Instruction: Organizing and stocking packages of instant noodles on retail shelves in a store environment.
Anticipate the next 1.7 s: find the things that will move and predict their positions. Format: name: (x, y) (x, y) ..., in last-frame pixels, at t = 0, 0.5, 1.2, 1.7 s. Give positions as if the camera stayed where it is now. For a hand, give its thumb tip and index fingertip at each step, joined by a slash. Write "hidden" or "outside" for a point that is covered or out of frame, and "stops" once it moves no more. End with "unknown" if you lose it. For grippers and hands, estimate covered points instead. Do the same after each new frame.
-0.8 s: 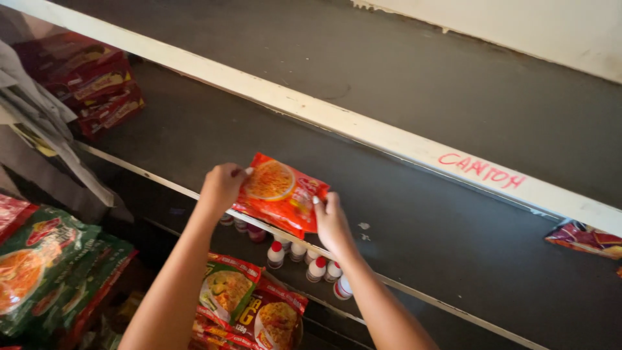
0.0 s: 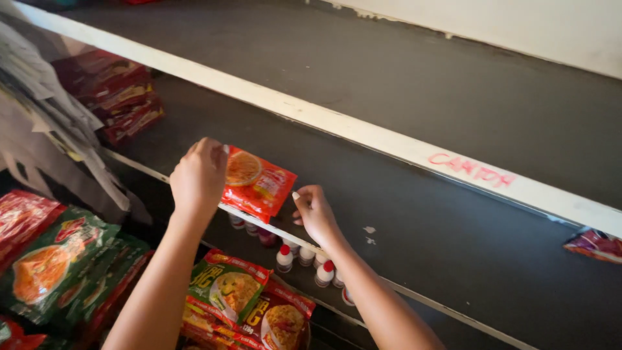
left hand: (222, 152)/(217, 152) (447, 288)/(440, 282) outside outside
right hand: (295, 197)/(300, 195) (443, 272)/(445, 248) unknown

